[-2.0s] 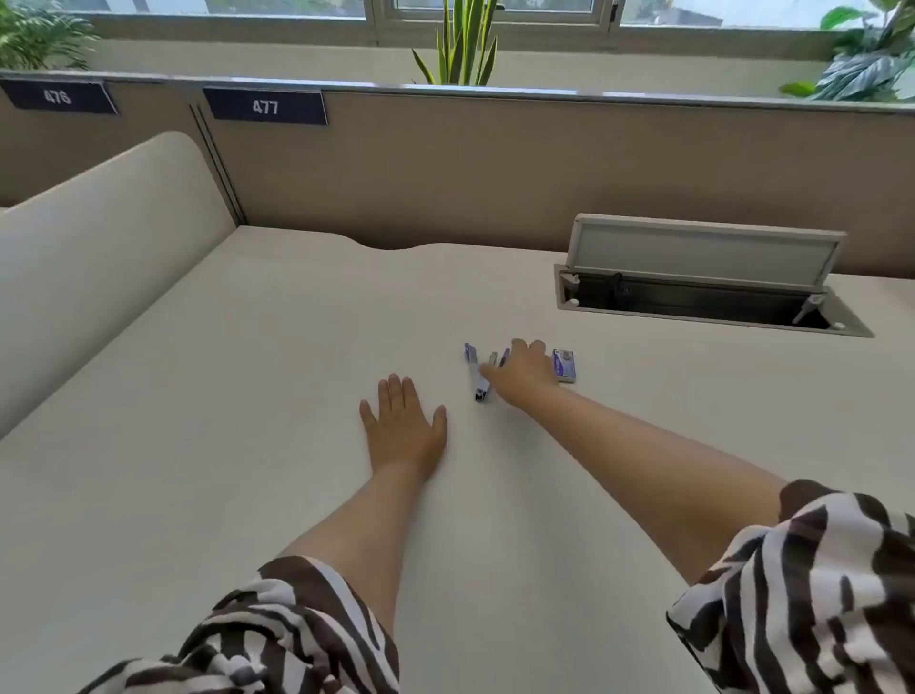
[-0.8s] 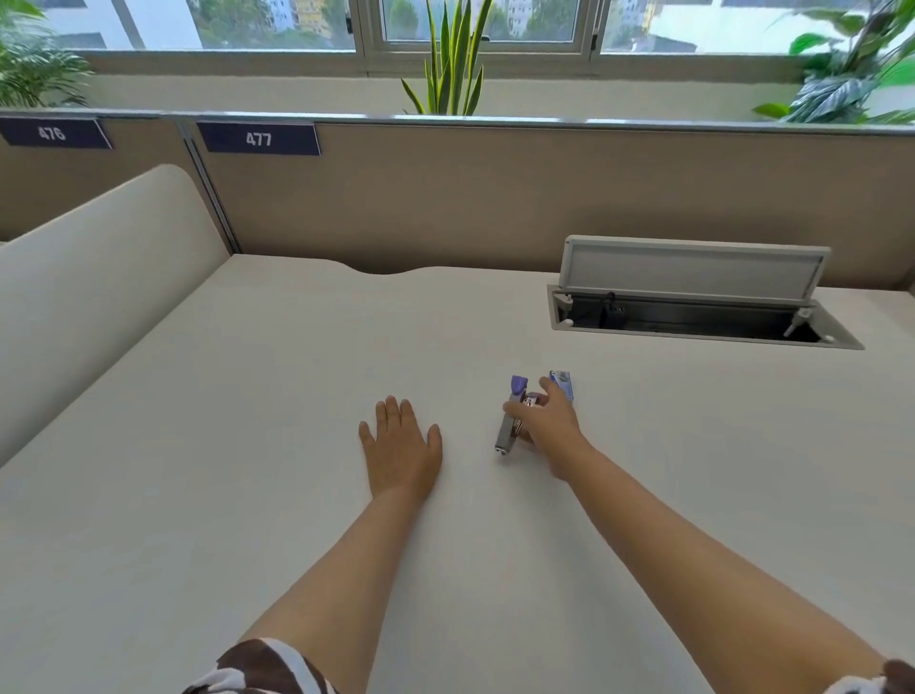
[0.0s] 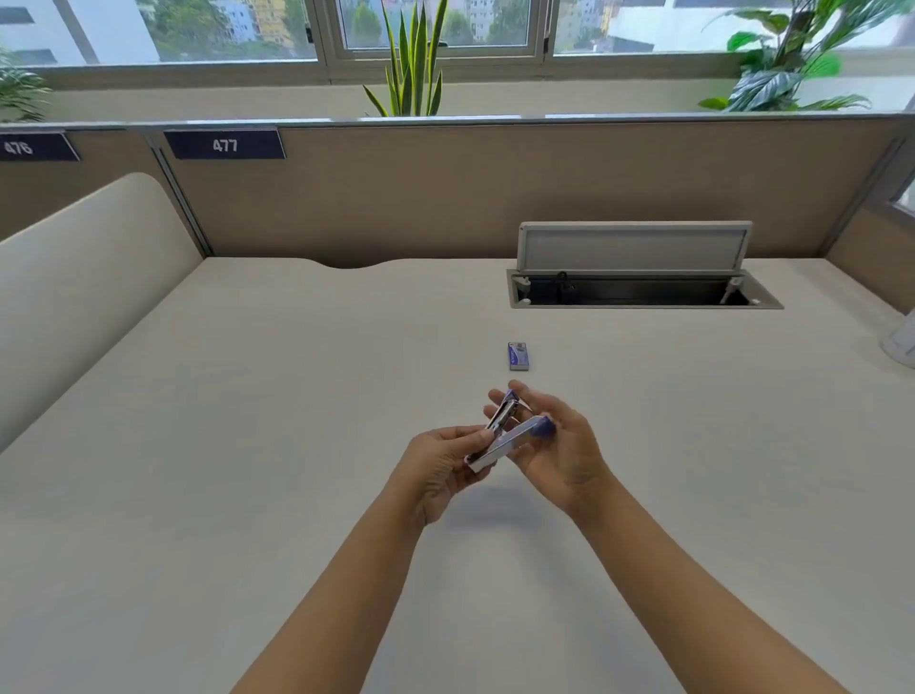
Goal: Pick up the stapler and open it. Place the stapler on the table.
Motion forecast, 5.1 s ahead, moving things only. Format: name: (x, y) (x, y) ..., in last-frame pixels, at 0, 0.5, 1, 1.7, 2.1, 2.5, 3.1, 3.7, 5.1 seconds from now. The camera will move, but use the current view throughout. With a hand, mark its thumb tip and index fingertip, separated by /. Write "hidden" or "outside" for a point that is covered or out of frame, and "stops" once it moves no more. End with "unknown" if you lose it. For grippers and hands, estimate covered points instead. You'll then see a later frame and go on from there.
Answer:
blue and silver stapler: (503, 436) (541, 443) (546, 440) (547, 426) (548, 423) (530, 405) (498, 397) (483, 399) (515, 403)
left hand: (493, 435)/(499, 436) (536, 453)/(538, 446) (542, 450)/(542, 441) (549, 466)/(540, 442) (550, 461)/(540, 439) (522, 422)/(523, 419) (493, 376)/(513, 401) (460, 378)/(466, 379) (535, 390)/(509, 419)
right hand: (522, 388)/(502, 384) (574, 386)/(538, 394) (571, 384)/(543, 391) (576, 379)/(542, 387) (576, 378)/(542, 384) (567, 361)/(518, 379) (533, 379)/(522, 376) (548, 389)/(541, 382) (541, 395)/(526, 386)

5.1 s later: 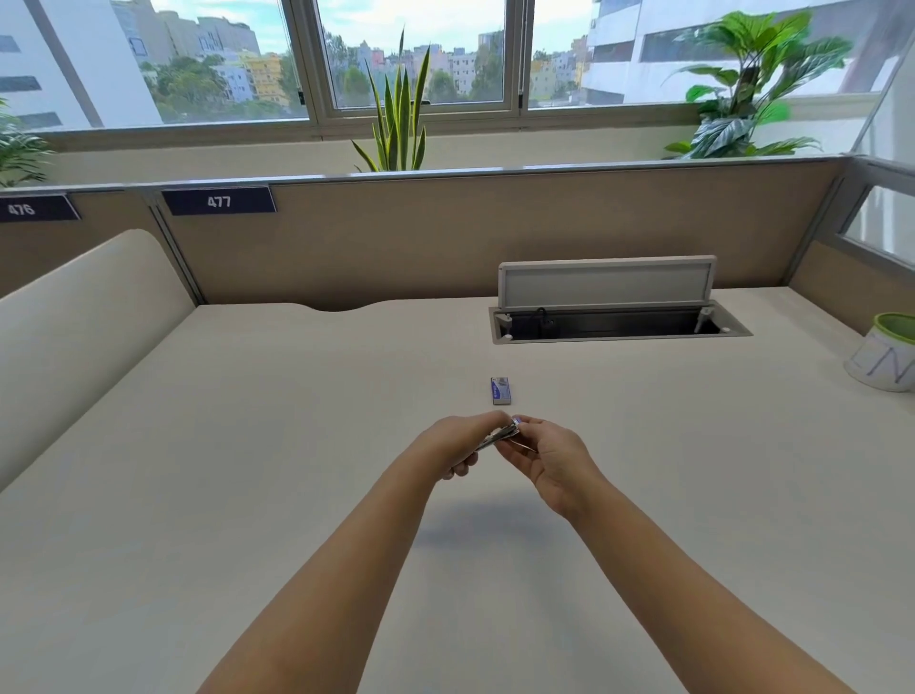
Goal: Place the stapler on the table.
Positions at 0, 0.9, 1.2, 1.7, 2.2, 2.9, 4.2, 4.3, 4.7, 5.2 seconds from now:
blue and silver stapler: (493, 436) (496, 474) (485, 486) (461, 500) (474, 499) (483, 491) (537, 433) (535, 425) (457, 468) (458, 525)
left hand: (512, 423)/(489, 452) (488, 469)/(477, 505) (476, 468)/(481, 497) (474, 470)/(477, 483) (488, 482)/(494, 497) (483, 497)/(499, 492) (506, 488)/(512, 433) (514, 476)/(512, 418) (465, 471)/(461, 475) (476, 512)/(469, 517)
right hand: (518, 428)/(504, 419) (516, 469)/(505, 463) (520, 479)/(509, 472) (533, 471)/(522, 466) (545, 448)/(530, 439) (550, 433)/(534, 420) (572, 429)/(539, 409) (567, 428)/(534, 411) (575, 477)/(562, 477) (607, 587)/(601, 587)

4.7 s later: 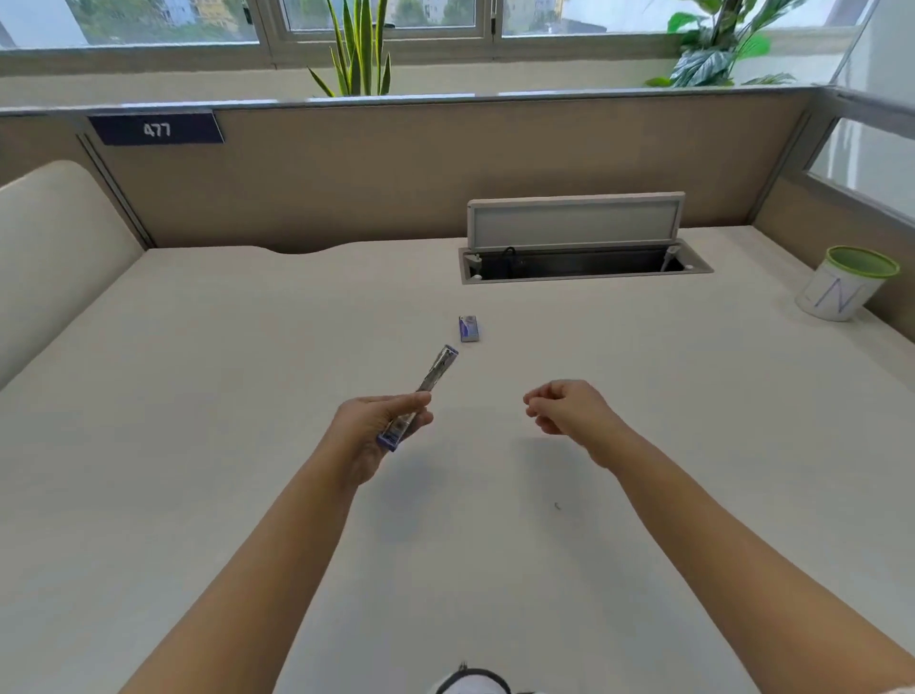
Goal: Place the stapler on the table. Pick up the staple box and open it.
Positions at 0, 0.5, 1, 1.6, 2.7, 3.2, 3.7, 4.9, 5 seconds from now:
blue and silver stapler: (420, 396) (423, 452) (438, 447) (450, 437) (413, 460) stops
left hand: (429, 401)/(426, 404) (442, 440)/(435, 446) (440, 445)/(428, 453) (438, 425)/(431, 442) (407, 396)/(410, 413) (495, 407)/(502, 388) (639, 434)/(627, 401) (713, 375)/(683, 360) (712, 377)/(683, 362)
right hand: (536, 405)/(525, 406) (564, 501)/(558, 501) (556, 496)/(552, 497) (555, 478)/(544, 482) (552, 415)/(548, 423) (576, 436)/(578, 428) (676, 367)/(670, 365) (911, 228)/(894, 224) outside/(898, 225)

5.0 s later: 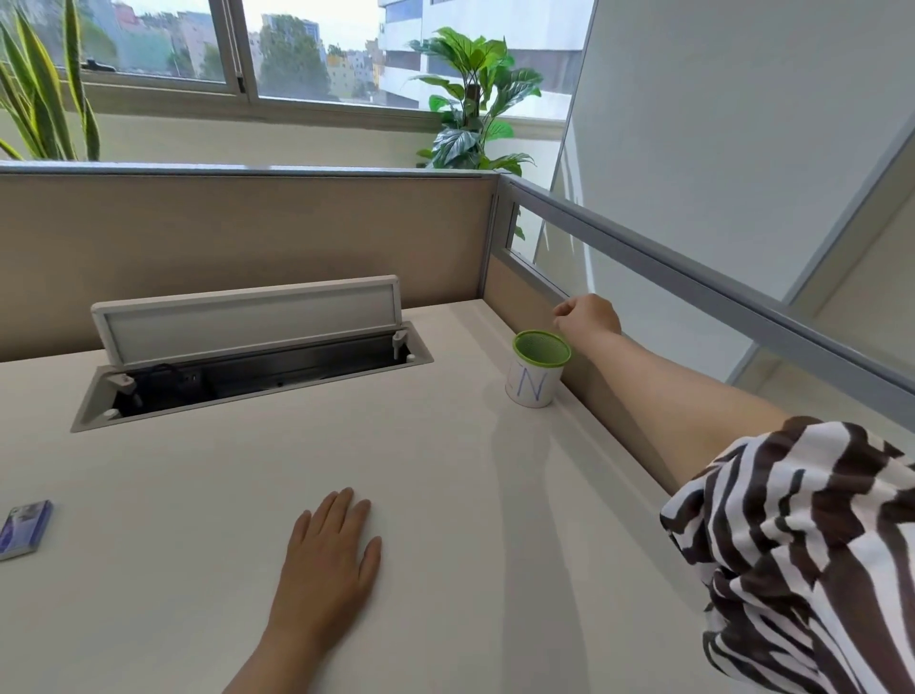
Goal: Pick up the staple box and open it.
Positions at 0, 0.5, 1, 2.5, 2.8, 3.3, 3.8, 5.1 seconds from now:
small blue staple box: (23, 529) (23, 529) (23, 529) (3, 530) (9, 552) outside outside outside
left hand: (371, 540)/(365, 504) (354, 574)/(359, 560) outside/(25, 591) outside outside outside outside outside
right hand: (565, 318)/(555, 313) (423, 364)/(417, 361) (79, 514)/(83, 510) outside/(14, 515) outside/(11, 532) outside outside outside

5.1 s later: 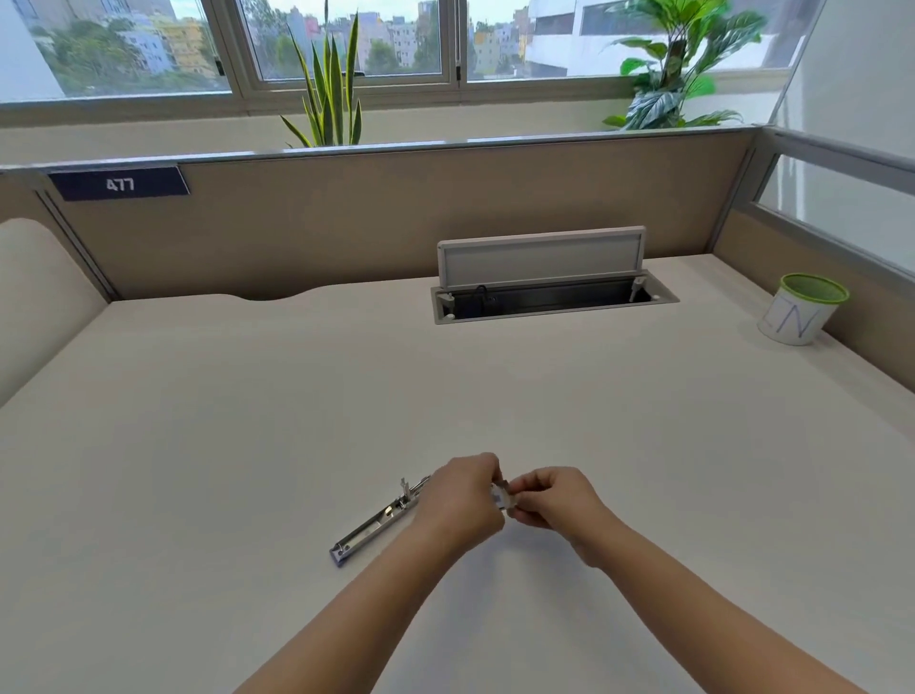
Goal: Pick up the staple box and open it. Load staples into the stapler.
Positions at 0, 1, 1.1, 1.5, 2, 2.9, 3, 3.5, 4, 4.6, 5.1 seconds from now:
blue and silver stapler: (389, 517) (389, 517) (389, 517) (389, 517) (389, 517) (398, 496) (395, 497) (394, 497) (400, 492) (413, 461) (394, 499)
small blue staple box: (500, 497) (497, 492) (497, 491) (496, 494) (520, 514) (488, 523) stops
short strip of staples: hidden hidden hidden hidden (533, 446) (421, 477) (414, 479) (408, 481) hidden hidden hidden
left hand: (488, 503)/(499, 480) (503, 505)/(504, 483) (506, 507)/(505, 483) (508, 507)/(507, 485) (535, 523)/(528, 492) (396, 508)/(389, 507) (394, 506)/(389, 503) (396, 505)/(391, 502) (396, 504)/(388, 502) (394, 446)/(385, 442) (388, 507)/(400, 508)
right hand: (522, 503)/(507, 497) (523, 484)/(516, 491) (522, 482)/(511, 487) (511, 492)/(518, 491) (536, 451)/(535, 445) (421, 475)/(416, 467) (416, 476)/(412, 467) (414, 483)/(405, 473) (458, 469)/(449, 454) (453, 479)/(453, 466) (451, 479)/(446, 462)

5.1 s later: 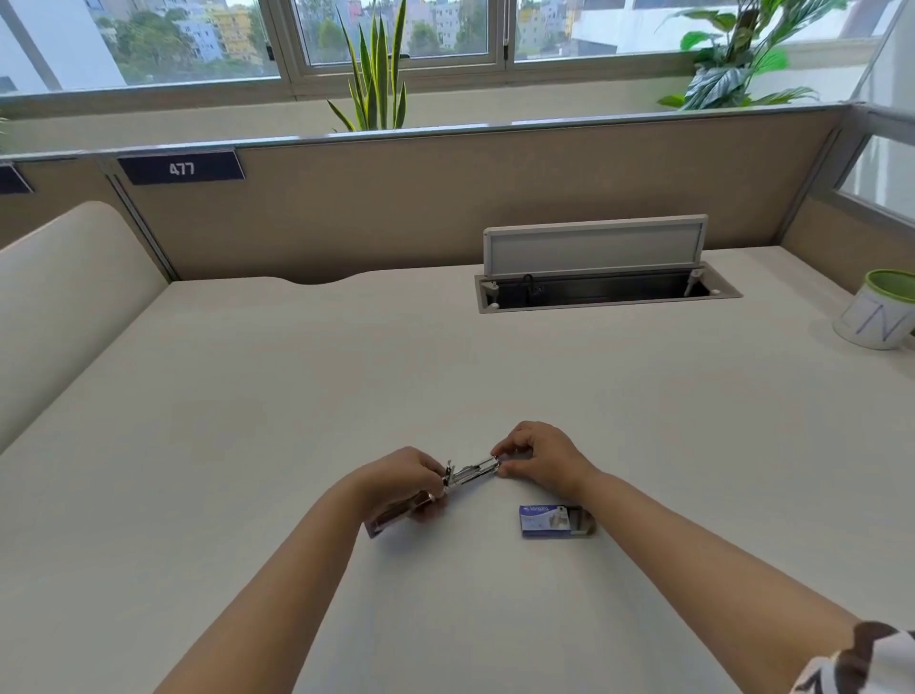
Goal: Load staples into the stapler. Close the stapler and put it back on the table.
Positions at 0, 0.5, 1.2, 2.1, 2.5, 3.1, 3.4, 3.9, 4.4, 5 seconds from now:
blue and silver stapler: (440, 488) (443, 493) (448, 473) (503, 425) (513, 437) (503, 430) (438, 434) (403, 443) stops
small blue staple box: (552, 521) (552, 521) (552, 521) (552, 521) (552, 521) (552, 521) (552, 521) (552, 521) (529, 513) (511, 478)
left hand: (434, 496)/(446, 498) (458, 480)/(457, 496) (457, 456)/(463, 463) (487, 457)/(493, 449) (505, 472)/(508, 465) (503, 468)/(504, 461) (445, 463)/(442, 462) (402, 464)/(400, 471) (423, 453)/(418, 440) (526, 488)/(529, 456)
right hand: (496, 472)/(491, 454) (498, 472)/(493, 454) (490, 458)/(508, 393) (552, 369)/(487, 382) (513, 397)/(505, 397) (509, 381)/(483, 393) (527, 407)/(528, 410) (570, 537)/(558, 480) (553, 525)/(545, 500) (544, 480)/(526, 449)

